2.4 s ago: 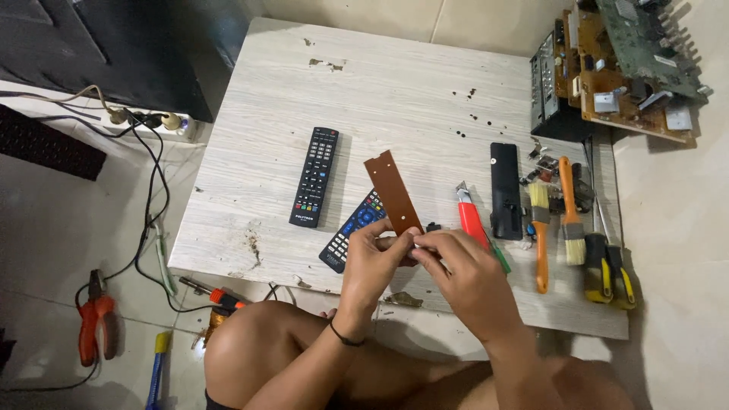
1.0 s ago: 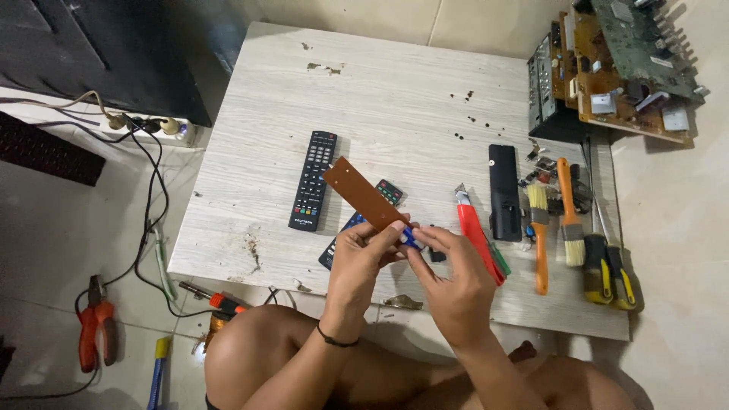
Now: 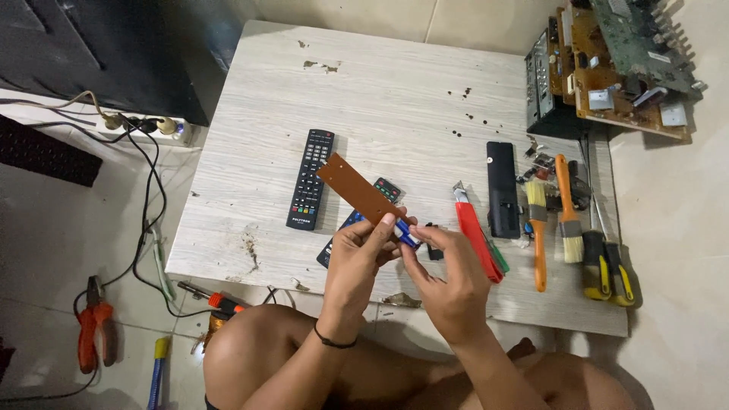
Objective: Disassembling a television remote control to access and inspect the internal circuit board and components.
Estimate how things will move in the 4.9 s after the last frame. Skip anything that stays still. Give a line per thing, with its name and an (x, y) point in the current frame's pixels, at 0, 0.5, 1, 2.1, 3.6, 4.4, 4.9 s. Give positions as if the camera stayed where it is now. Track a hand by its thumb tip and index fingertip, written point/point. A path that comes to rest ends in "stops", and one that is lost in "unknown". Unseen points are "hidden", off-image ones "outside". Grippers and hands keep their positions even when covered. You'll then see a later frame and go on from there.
brown remote circuit board: (361, 195) (357, 197) (356, 197) (357, 193) (367, 182) (338, 172) (351, 173)
pair of blue batteries: (406, 233) (405, 235) (405, 236) (401, 235) (395, 229) (369, 217) (374, 219)
thin wire: hidden hidden hidden hidden hidden (455, 242) (448, 267)
left hand: (391, 221)/(403, 217) (389, 220)/(401, 212) (389, 222)/(401, 212) (397, 224)/(394, 212) (410, 226)/(413, 218) (383, 213)/(382, 201) (390, 218)/(389, 206)
right hand: (406, 249)/(420, 225) (406, 253)/(422, 226) (406, 252)/(419, 227) (406, 244)/(413, 229) (401, 255)/(430, 226) (459, 290)/(448, 271) (446, 289)/(449, 283)

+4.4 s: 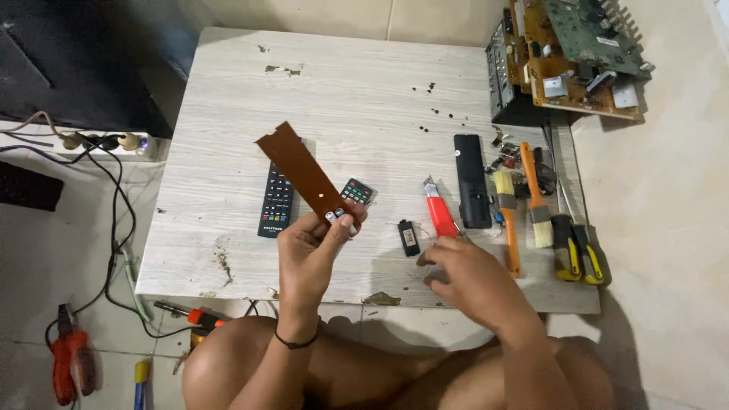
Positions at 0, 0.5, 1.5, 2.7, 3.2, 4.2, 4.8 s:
brown remote circuit board: (305, 178) (318, 178) (362, 192) (390, 204) stops
pair of blue batteries: (339, 220) (345, 221) (371, 234) (388, 249) stops
small black labelled part: (408, 238) (408, 238) (427, 231) (431, 221) stops
thin wire: (428, 238) (424, 263) (478, 224) (402, 249) (395, 247) stops
left hand: (352, 215)/(351, 203) (359, 219)/(359, 207) (381, 242)/(384, 228) (399, 259)/(400, 255) (396, 260)/(396, 259) (399, 263)/(384, 278) (398, 264)/(395, 267)
right hand: (435, 285)/(424, 267) (424, 285)/(427, 279) (489, 231)/(497, 218) (409, 256)/(405, 245) (407, 256)/(390, 246) (409, 261)/(396, 250) (406, 262)/(397, 251)

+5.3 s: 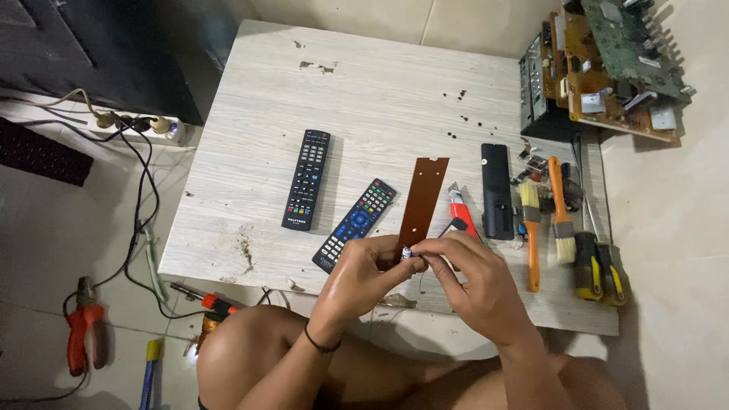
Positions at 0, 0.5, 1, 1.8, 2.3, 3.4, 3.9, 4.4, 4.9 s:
left hand: (422, 266)/(417, 269) (421, 265)/(416, 267) (419, 265)/(417, 262) (416, 267)/(417, 261) (416, 266)/(415, 264) (419, 268)/(404, 232) (420, 263)/(405, 242) (421, 266)/(403, 246) (420, 269)/(397, 251)

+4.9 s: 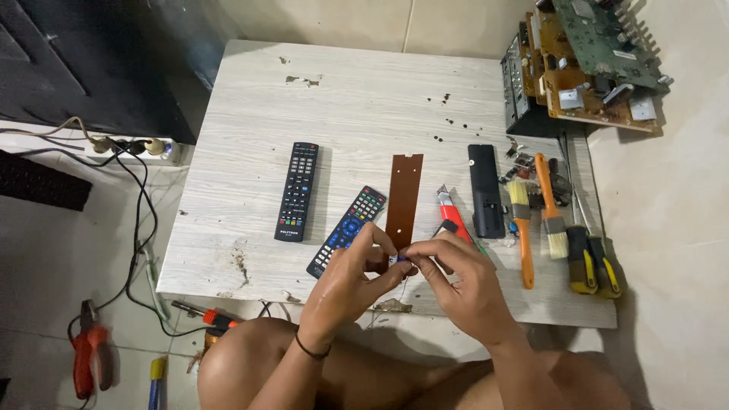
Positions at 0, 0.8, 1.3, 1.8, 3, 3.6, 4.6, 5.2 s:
brown remote circuit board: (402, 204) (405, 204) (406, 205) (405, 206) (405, 207) (403, 206) (353, 183) (352, 185)
pair of blue batteries: (398, 260) (397, 259) (398, 260) (397, 261) (394, 262) (392, 261) (361, 230) (362, 226)
thin wire: (408, 256) (408, 257) (407, 255) (406, 255) (404, 258) (404, 259) (508, 211) (397, 215)
left hand: (409, 273)/(385, 257) (409, 274)/(387, 255) (410, 275)/(385, 253) (409, 276)/(387, 254) (407, 277)/(384, 254) (407, 275)/(382, 254) (371, 237)/(338, 205) (376, 229)/(352, 196)
right hand: (417, 264)/(407, 257) (417, 266)/(409, 256) (418, 264)/(406, 255) (417, 267)/(405, 256) (413, 269)/(407, 261) (413, 269)/(405, 261) (518, 214)/(513, 203) (405, 225)/(400, 217)

